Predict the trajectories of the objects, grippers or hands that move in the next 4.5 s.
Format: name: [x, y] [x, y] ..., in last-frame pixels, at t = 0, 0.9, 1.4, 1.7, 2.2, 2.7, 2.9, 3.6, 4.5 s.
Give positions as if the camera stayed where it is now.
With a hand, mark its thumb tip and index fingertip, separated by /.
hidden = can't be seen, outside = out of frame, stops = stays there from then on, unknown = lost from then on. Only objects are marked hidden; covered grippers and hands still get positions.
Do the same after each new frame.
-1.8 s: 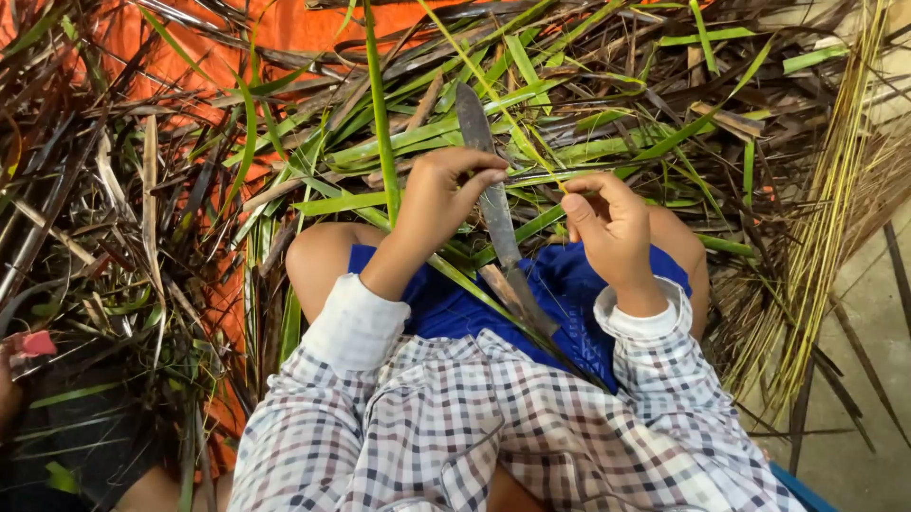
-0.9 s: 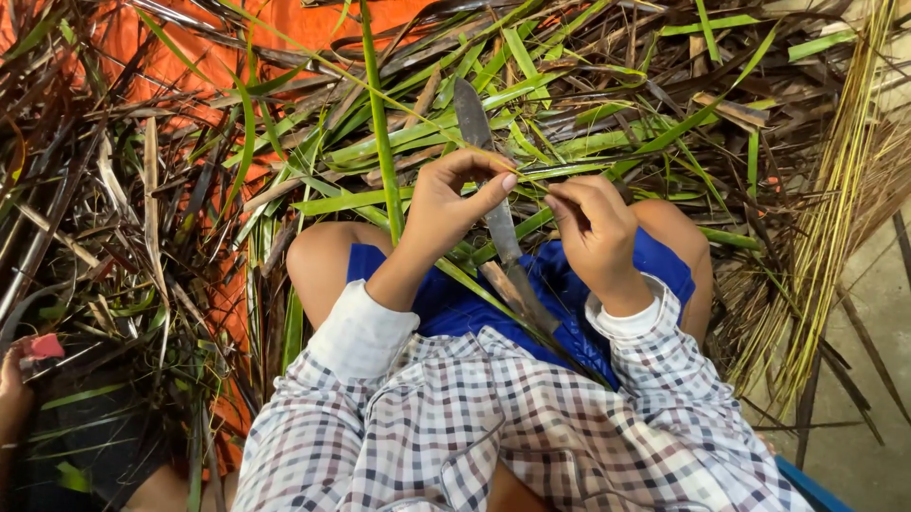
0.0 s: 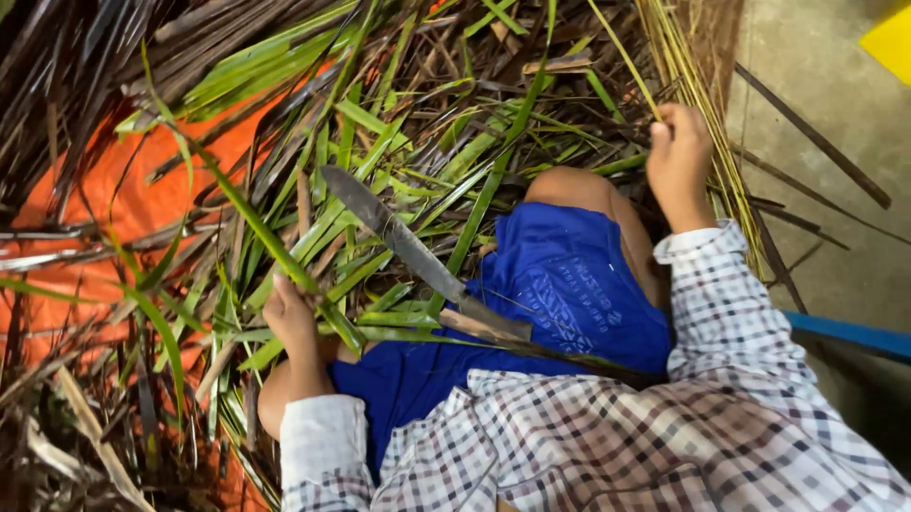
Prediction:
machete: [420, 259] [420, 259] [420, 259] [420, 259] [420, 259] [420, 259] [420, 259] [407, 259] [373, 214]
left hand: [275, 276]/[308, 297] [292, 284]/[259, 266] [369, 267]/[370, 263] [469, 318]/[466, 307] [601, 355]/[595, 348] [645, 368]/[652, 351] [599, 383]/[614, 369] [414, 268]/[388, 259] [390, 246]/[368, 226]
right hand: [659, 122]/[661, 111] [632, 152]/[631, 141] [427, 275]/[412, 224] [522, 285]/[514, 259] [549, 242]/[540, 237] [500, 230]/[483, 208] [390, 229]/[388, 194] [395, 238]/[418, 218] [385, 205]/[345, 216]

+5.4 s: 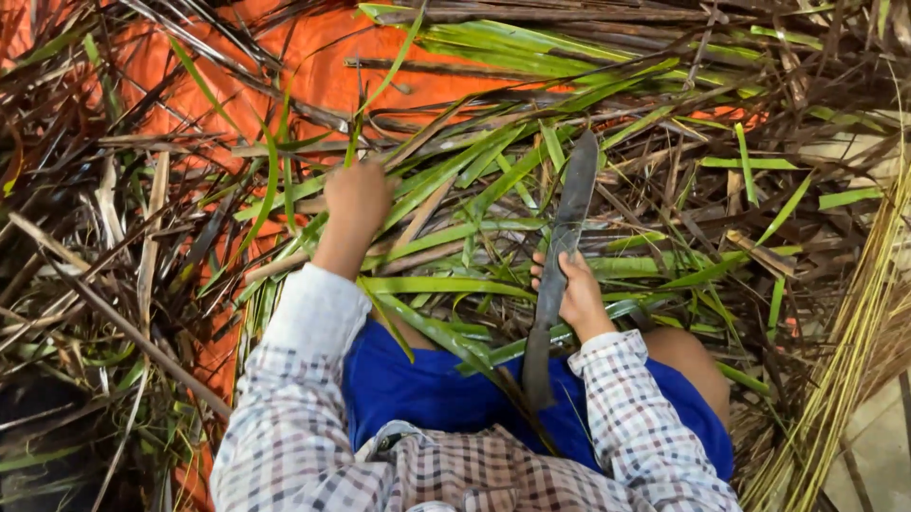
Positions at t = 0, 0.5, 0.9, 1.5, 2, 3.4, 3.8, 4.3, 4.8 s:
machete: [557, 267] [560, 247] [564, 248] [572, 242] [656, 326] [513, 372] [517, 394] [509, 404] [508, 402]
dried brown palm leaflet: [448, 70] [450, 70] [457, 70] [435, 96] [354, 150] [604, 281] [594, 284] [562, 290] [534, 285]
left hand: [397, 191]/[375, 190] [491, 82]/[482, 85] [478, 93]/[469, 79] [411, 99]/[445, 50] [381, 222]/[400, 169] [520, 367]/[523, 345] [512, 360]/[523, 348] [489, 360]/[497, 365] [475, 364]/[496, 380]
right hand: [560, 252]/[558, 241] [560, 246]/[552, 236] [565, 243]/[556, 237] [570, 235]/[569, 220] [654, 319]/[659, 271] [521, 420]/[542, 343] [525, 435]/[542, 354] [518, 442]/[530, 349] [520, 441]/[523, 350]

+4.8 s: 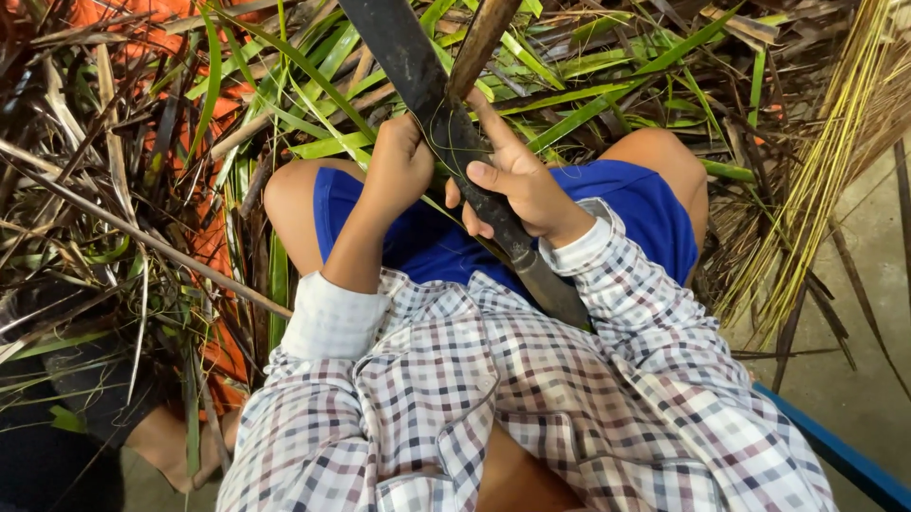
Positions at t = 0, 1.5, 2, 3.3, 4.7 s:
machete: [455, 139] [455, 143] [448, 142] [539, 131] [593, 78]
dried brown palm leaflet: [481, 43] [473, 50] [472, 53] [479, 99] [495, 84]
left hand: [426, 131]/[450, 143] [450, 124]/[449, 146] [444, 131]/[442, 142] [401, 171]/[395, 189] [266, 179]/[277, 187]
right hand: [469, 167]/[467, 88] [462, 166]/[470, 88] [460, 168]/[463, 97] [537, 112]/[553, 50] [595, 62]/[631, 19]

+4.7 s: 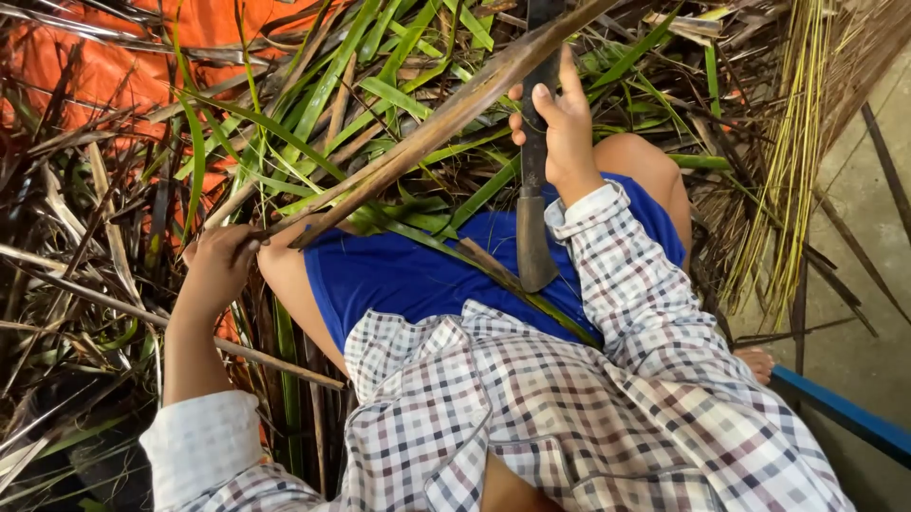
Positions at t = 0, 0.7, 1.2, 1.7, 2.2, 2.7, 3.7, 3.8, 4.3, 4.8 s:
machete: [538, 100] [568, 88] [584, 88] [478, 113] [479, 133] [553, 101] [399, 165] [396, 167] [396, 172] [450, 149]
dried brown palm leaflet: [448, 121] [409, 135] [96, 109] [326, 79] [335, 65] [336, 76] [609, 89] [604, 78] [426, 73] [446, 131]
left hand: [251, 244]/[262, 249] [160, 274]/[173, 267] [167, 257]/[172, 255] [353, 159]/[357, 140] [365, 131]/[371, 120] [341, 131]/[340, 121] [376, 172]/[398, 175] [376, 172]/[398, 169] [377, 170]/[395, 172] [376, 192]/[381, 179]
right hand: [535, 86]/[563, 41] [569, 71]/[604, 34] [589, 64]/[637, 36] [479, 131]/[471, 119] [485, 149]/[470, 134] [545, 130]/[547, 82] [443, 224]/[415, 193] [441, 225]/[413, 195] [439, 226]/[428, 143] [471, 191]/[474, 104]

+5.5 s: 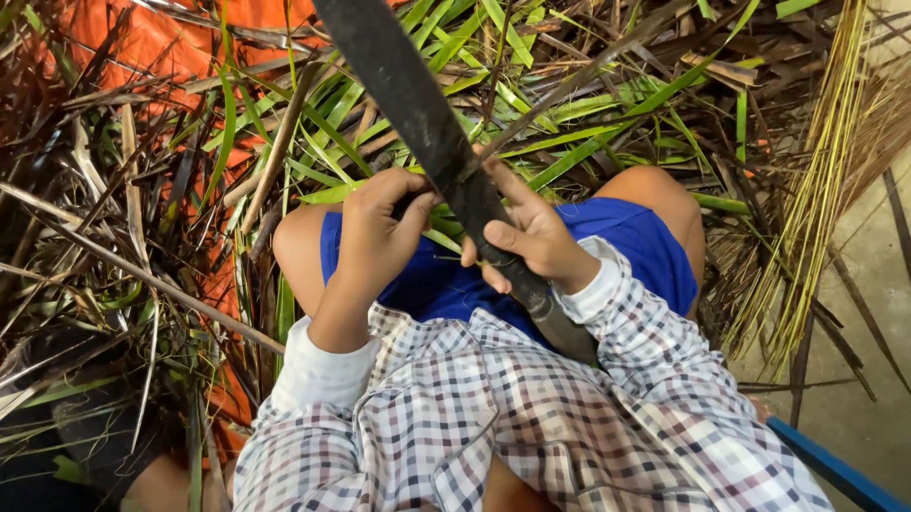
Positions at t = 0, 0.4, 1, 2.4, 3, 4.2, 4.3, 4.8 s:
machete: [455, 168] [447, 167] [531, 149] [569, 121] [480, 152] [498, 151] [506, 149] [549, 147]
dried brown palm leaflet: [562, 90] [540, 88] [498, 147] [527, 147] [499, 174] [492, 169] stops
left hand: [431, 187]/[438, 192] [425, 193]/[430, 197] [409, 214]/[412, 206] [429, 192]/[428, 189] [433, 193]/[434, 191] [415, 207]/[418, 204] [410, 210]/[413, 208] [376, 228]/[383, 225]
right hand: [486, 231]/[482, 150] [480, 230]/[476, 150] [537, 179]/[547, 110] [572, 157]/[592, 86] [504, 218]/[502, 131] [518, 216]/[523, 125] [523, 210]/[530, 122] [553, 196]/[576, 108]

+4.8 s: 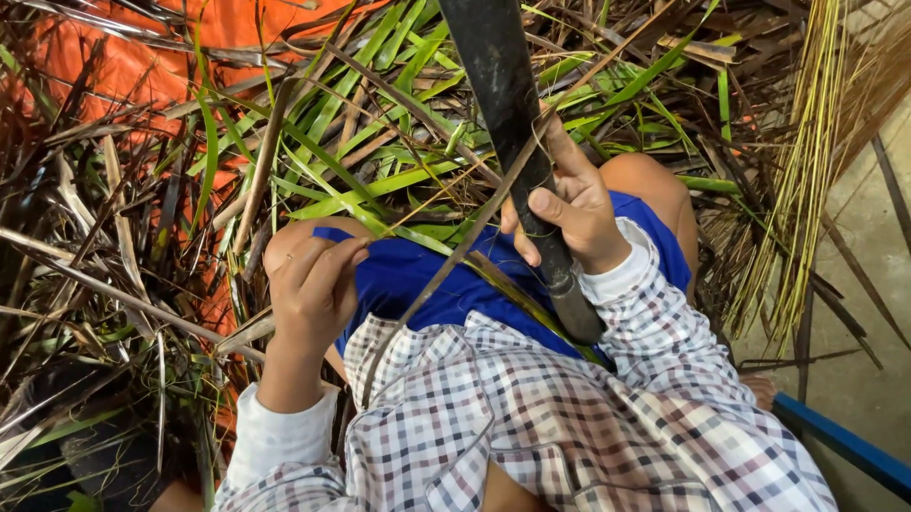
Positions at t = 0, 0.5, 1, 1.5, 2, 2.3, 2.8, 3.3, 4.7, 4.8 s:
machete: [522, 149] [535, 144] [553, 134] [601, 130] [616, 131] [618, 127] [625, 120] [623, 89] [546, 113] [489, 128]
dried brown palm leaflet: [463, 174] [458, 182] [447, 178] [449, 177] [417, 190] [407, 188] [385, 188] [323, 177] [356, 100] [395, 129]
left hand: [357, 245]/[363, 241] [347, 256]/[354, 252] [319, 272]/[315, 266] [258, 294]/[247, 293] [181, 316]/[170, 307] [146, 317]/[146, 315] [103, 332]/[94, 328] [276, 249]/[287, 248] [344, 98]/[346, 106] [391, 138]/[397, 138]
right hand: [530, 198]/[545, 108] [541, 188]/[558, 103] [551, 171]/[565, 86] [600, 132]/[623, 59] [621, 116]/[643, 50] [624, 110]/[647, 47] [629, 101]/[656, 39] [617, 112]/[712, 56] [542, 173]/[592, 70] [509, 200]/[536, 97]

